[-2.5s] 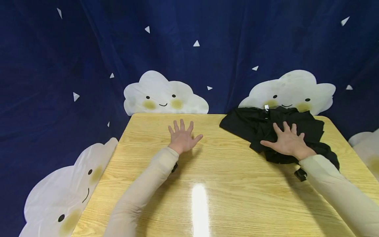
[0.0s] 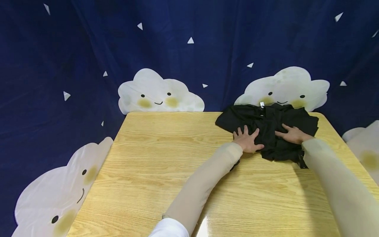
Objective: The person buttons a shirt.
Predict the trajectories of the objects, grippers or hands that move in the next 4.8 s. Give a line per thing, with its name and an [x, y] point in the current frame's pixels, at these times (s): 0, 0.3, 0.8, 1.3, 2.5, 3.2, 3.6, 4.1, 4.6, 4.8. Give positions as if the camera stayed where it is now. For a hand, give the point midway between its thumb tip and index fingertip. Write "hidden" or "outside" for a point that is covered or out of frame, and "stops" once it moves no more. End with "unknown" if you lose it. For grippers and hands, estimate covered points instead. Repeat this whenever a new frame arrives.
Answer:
black short-sleeved button-up shirt: [273, 131] [273, 131] [273, 133] [271, 134] [267, 135] [263, 136] [259, 136] [254, 136] [250, 137] [250, 137]
left hand: [263, 137] [262, 139] [261, 143] [259, 144] unknown
right hand: [281, 128] [278, 133] [278, 135] [276, 136] [272, 139] [268, 139] [264, 140] [260, 139] [257, 140] [256, 140]

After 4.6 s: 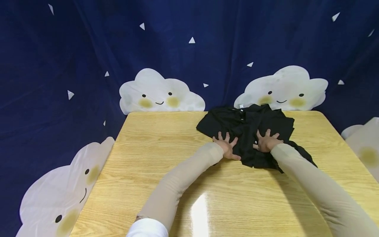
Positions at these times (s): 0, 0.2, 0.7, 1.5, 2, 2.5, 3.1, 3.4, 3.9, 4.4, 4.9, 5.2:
black short-sleeved button-up shirt: [251, 135] [251, 135] [248, 136] [238, 137] [232, 137] [228, 137] [222, 136] [221, 136] [219, 136] [218, 137] stops
right hand: [257, 138] [257, 139] [252, 139] [243, 141] [237, 140] unknown

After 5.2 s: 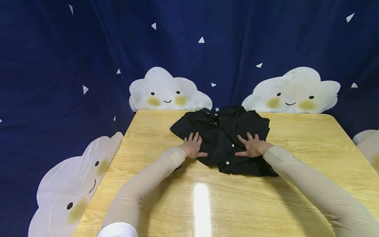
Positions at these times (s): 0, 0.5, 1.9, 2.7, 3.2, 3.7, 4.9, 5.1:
black short-sleeved button-up shirt: [225, 140] [225, 141] [225, 144] [225, 147] [225, 148] [224, 150] stops

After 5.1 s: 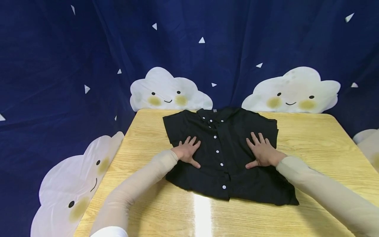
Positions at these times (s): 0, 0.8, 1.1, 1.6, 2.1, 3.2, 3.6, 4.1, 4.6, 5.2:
right hand: [247, 153] [254, 157] [254, 159] [256, 167] [256, 168] [242, 161] [240, 132] [237, 132] [237, 134] [233, 126]

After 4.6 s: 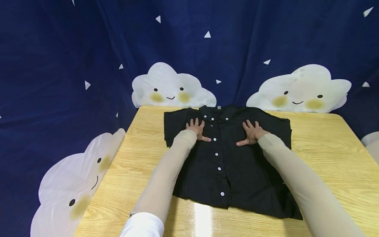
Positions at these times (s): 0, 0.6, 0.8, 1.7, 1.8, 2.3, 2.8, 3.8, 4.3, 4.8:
left hand: [208, 130] [209, 123] [211, 124] [212, 125] [212, 125] [212, 125] [211, 121] [217, 119] stops
right hand: [241, 133] [237, 125] stops

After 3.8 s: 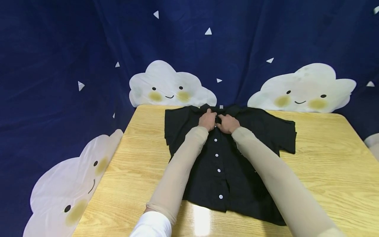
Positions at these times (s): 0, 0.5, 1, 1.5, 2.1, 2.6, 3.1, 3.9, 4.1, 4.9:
right hand: [220, 120] [220, 121] [223, 120] [224, 119] [226, 115] [226, 113] [221, 113] stops

